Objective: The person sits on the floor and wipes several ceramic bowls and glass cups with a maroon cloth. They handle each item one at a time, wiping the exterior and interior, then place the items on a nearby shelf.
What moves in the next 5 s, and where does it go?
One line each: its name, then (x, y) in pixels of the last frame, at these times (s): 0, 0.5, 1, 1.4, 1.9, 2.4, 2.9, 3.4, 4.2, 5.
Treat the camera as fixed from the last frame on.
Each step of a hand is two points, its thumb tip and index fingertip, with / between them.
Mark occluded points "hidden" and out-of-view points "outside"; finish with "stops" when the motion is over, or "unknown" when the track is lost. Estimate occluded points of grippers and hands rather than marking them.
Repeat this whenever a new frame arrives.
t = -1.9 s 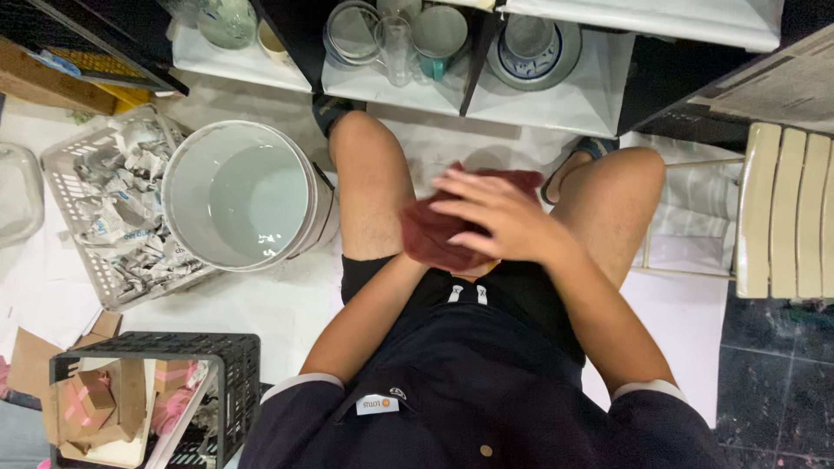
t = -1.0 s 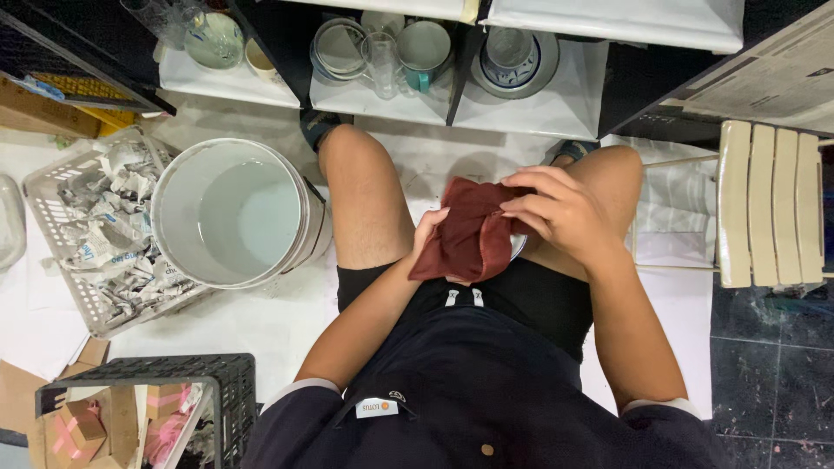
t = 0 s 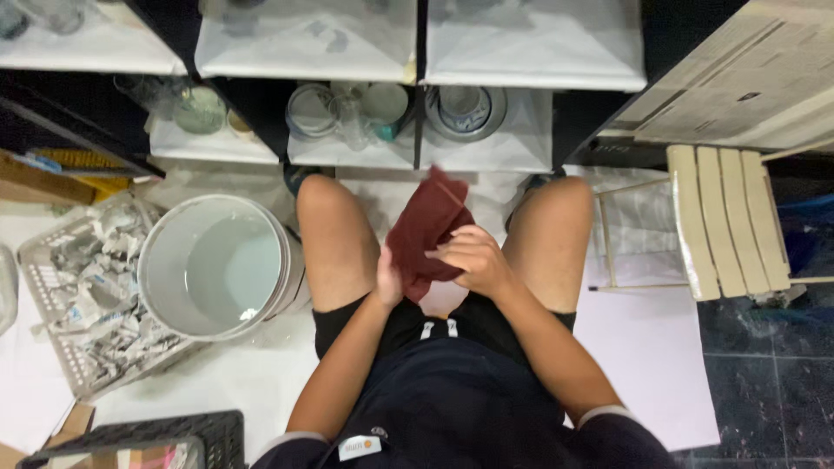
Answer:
maroon cloth: (427, 232) (443, 241) (445, 242) (462, 226) (448, 242) (446, 249) (432, 251) (440, 251) (438, 258) (432, 240)
left hand: (383, 242)/(412, 222) (433, 235)/(427, 213) (426, 226)/(422, 205) (432, 223)/(442, 207) (428, 239)/(447, 231) (435, 266)/(434, 204) (426, 241)/(435, 212) (443, 262)/(438, 204) (426, 241)/(441, 225) (418, 239)/(422, 202)
right hand: (453, 272)/(434, 255) (465, 269)/(454, 273) (460, 289)/(454, 230) (459, 261)/(463, 234) (454, 262)/(468, 263) (435, 276)/(436, 240) (442, 272)/(448, 261) (425, 285)/(427, 250) (435, 290)/(437, 268) (436, 276)/(433, 254)

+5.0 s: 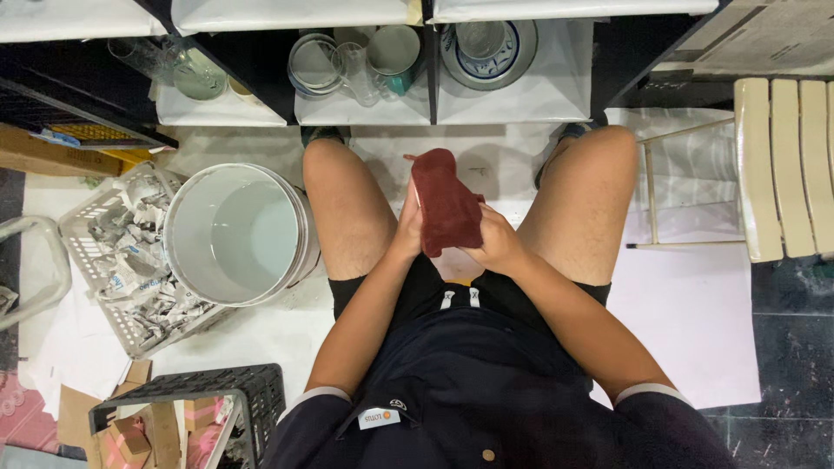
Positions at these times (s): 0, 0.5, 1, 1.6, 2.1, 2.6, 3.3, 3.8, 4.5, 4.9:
maroon cloth: (446, 203) (465, 215) (462, 201) (524, 168) (419, 212) (419, 205) (491, 245) (524, 239) stops
blue and white ceramic bowl: hidden hidden (426, 197) (448, 208) (441, 178) (397, 173) (466, 200) (496, 198) (501, 206) (501, 204)
left hand: (428, 204)/(433, 161) (462, 228)/(465, 172) (403, 199)/(437, 172) (398, 187)/(459, 180) (414, 192)/(447, 176) (381, 203)/(410, 182) (452, 240)/(432, 154) (494, 260)/(494, 173) (515, 245)/(494, 156) (514, 240)/(494, 153)
right hand: (451, 241)/(447, 218) (443, 260)/(440, 232) (455, 232)/(467, 197) (500, 231)/(502, 161) (413, 301)/(415, 258) (438, 243)/(426, 224) (529, 231)/(496, 166) (534, 194)/(495, 166) (518, 195)/(496, 170) (510, 198)/(498, 165)

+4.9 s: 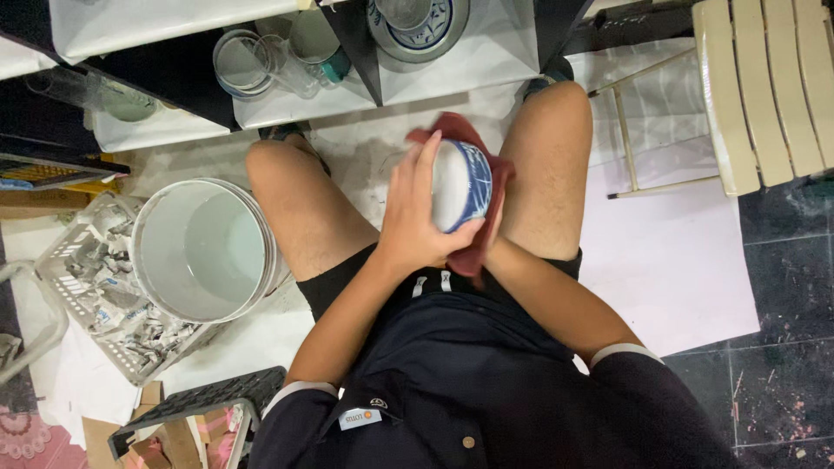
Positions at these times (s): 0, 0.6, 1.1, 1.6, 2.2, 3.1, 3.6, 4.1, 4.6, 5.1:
maroon cloth: (487, 215) (486, 223) (429, 234) (477, 240) (460, 232) (458, 189) (467, 255) (450, 153) (436, 196) (376, 178)
blue and white ceramic bowl: (459, 186) (449, 194) (460, 185) (457, 195) (423, 195) (425, 182) (438, 211) (382, 182) (414, 178) (365, 190)
left hand: (475, 223)/(437, 135) (457, 250)/(454, 144) (409, 227)/(395, 159) (358, 226)/(353, 221) (431, 245)/(394, 143) (430, 221)/(397, 163) (438, 260)/(392, 188) (418, 242)/(351, 147) (436, 232)/(389, 137) (344, 223)/(388, 176)
right hand: (469, 177)/(455, 143) (458, 184)/(446, 152) (475, 171)/(480, 140) (476, 175)/(489, 151) (433, 187)/(442, 152) (447, 180)/(449, 153) (438, 189)/(437, 179) (466, 173)/(469, 128) (453, 183)/(424, 150) (387, 261)/(376, 207)

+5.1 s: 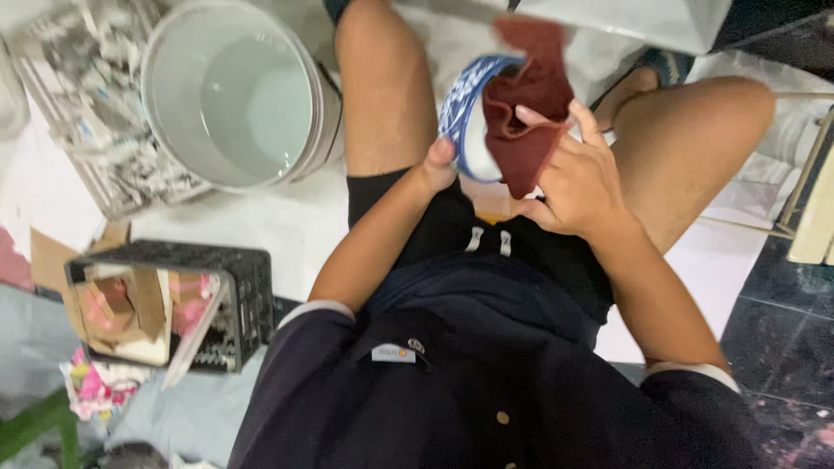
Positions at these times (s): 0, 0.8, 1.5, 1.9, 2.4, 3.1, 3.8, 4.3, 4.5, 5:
maroon cloth: (526, 107) (572, 110) (480, 115) (471, 111) (478, 117) (483, 100) (528, 104) (522, 148) (524, 139) (525, 88)
blue and white ceramic bowl: (476, 115) (491, 102) (512, 107) (526, 111) (523, 101) hidden hidden hidden (520, 176) (525, 128)
left hand: (444, 145)/(500, 107) (481, 120)/(505, 94) (493, 116)/(514, 80) (479, 116)/(485, 77) (496, 125)/(503, 85) (491, 132)/(496, 93) (506, 114)/(522, 64) (485, 114)/(478, 59) (472, 104)/(503, 96) (460, 88)/(501, 63)
right hand: (503, 210)/(505, 142) (588, 128)/(576, 79) (479, 171)/(488, 121) (532, 137)/(550, 110) (532, 154)/(528, 157) (582, 151)/(618, 126) (559, 147)/(569, 109) (555, 147)/(537, 119) (581, 109)/(548, 98) (583, 116)/(557, 98)

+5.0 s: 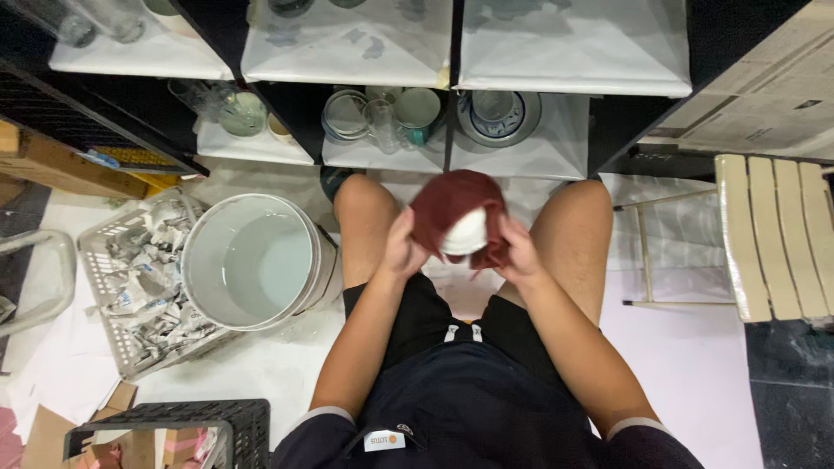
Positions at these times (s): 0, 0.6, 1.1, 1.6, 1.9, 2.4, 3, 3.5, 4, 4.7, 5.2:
maroon cloth: (456, 206) (479, 214) (468, 226) (466, 208) (464, 216) (482, 219) (464, 222) (477, 229) (452, 215) (454, 219) (436, 219)
blue and white ceramic bowl: (463, 232) (487, 240) (468, 257) (463, 238) (456, 247) (484, 245) (452, 250) (475, 256) (448, 243) (444, 251) (442, 248)
left hand: (408, 209)/(436, 193) (434, 229)/(455, 216) (422, 238)/(448, 221) (416, 217)/(444, 212) (413, 218)/(439, 214) (442, 229)/(464, 217) (412, 218)/(436, 212) (437, 234)/(457, 214) (405, 214)/(424, 200) (397, 213)/(421, 205) (392, 208)/(420, 201)
right hand: (503, 220)/(484, 211) (533, 212)/(499, 202) (513, 229)/(493, 207) (508, 228)/(488, 211) (501, 250)/(482, 215) (523, 209)/(497, 199) (497, 256)/(477, 218) (511, 220)/(490, 209) (478, 240)/(474, 209) (513, 212)/(501, 191) (484, 237)/(484, 219)

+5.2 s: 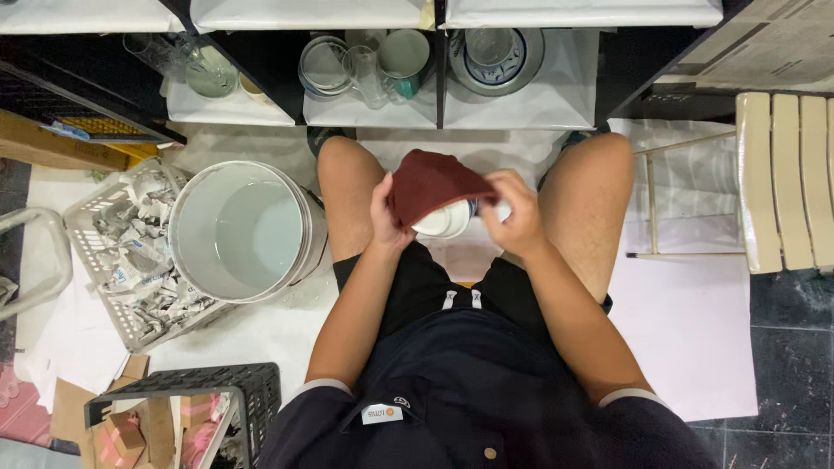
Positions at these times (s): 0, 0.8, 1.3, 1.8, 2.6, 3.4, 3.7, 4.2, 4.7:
maroon cloth: (435, 185) (438, 199) (477, 196) (483, 177) (442, 175) (429, 183) (448, 186) (451, 182) (501, 196)
blue and white ceramic bowl: (443, 215) hidden hidden hidden hidden hidden hidden (466, 149) (504, 149)
left hand: (387, 174)/(418, 165) (394, 173)/(429, 166) (436, 186)/(452, 170) (427, 177)/(432, 162) (401, 181)/(444, 164) (396, 196)/(436, 146) (420, 205)/(457, 160) (441, 219)/(433, 175) (445, 201)/(446, 227)
right hand: (487, 202)/(488, 183) (471, 186)/(463, 172) (519, 188)/(493, 167) (507, 181)/(503, 159) (429, 237)/(445, 192) (431, 237)/(441, 198) (436, 241)/(431, 214) (462, 223)/(470, 210) (502, 211)/(515, 209)

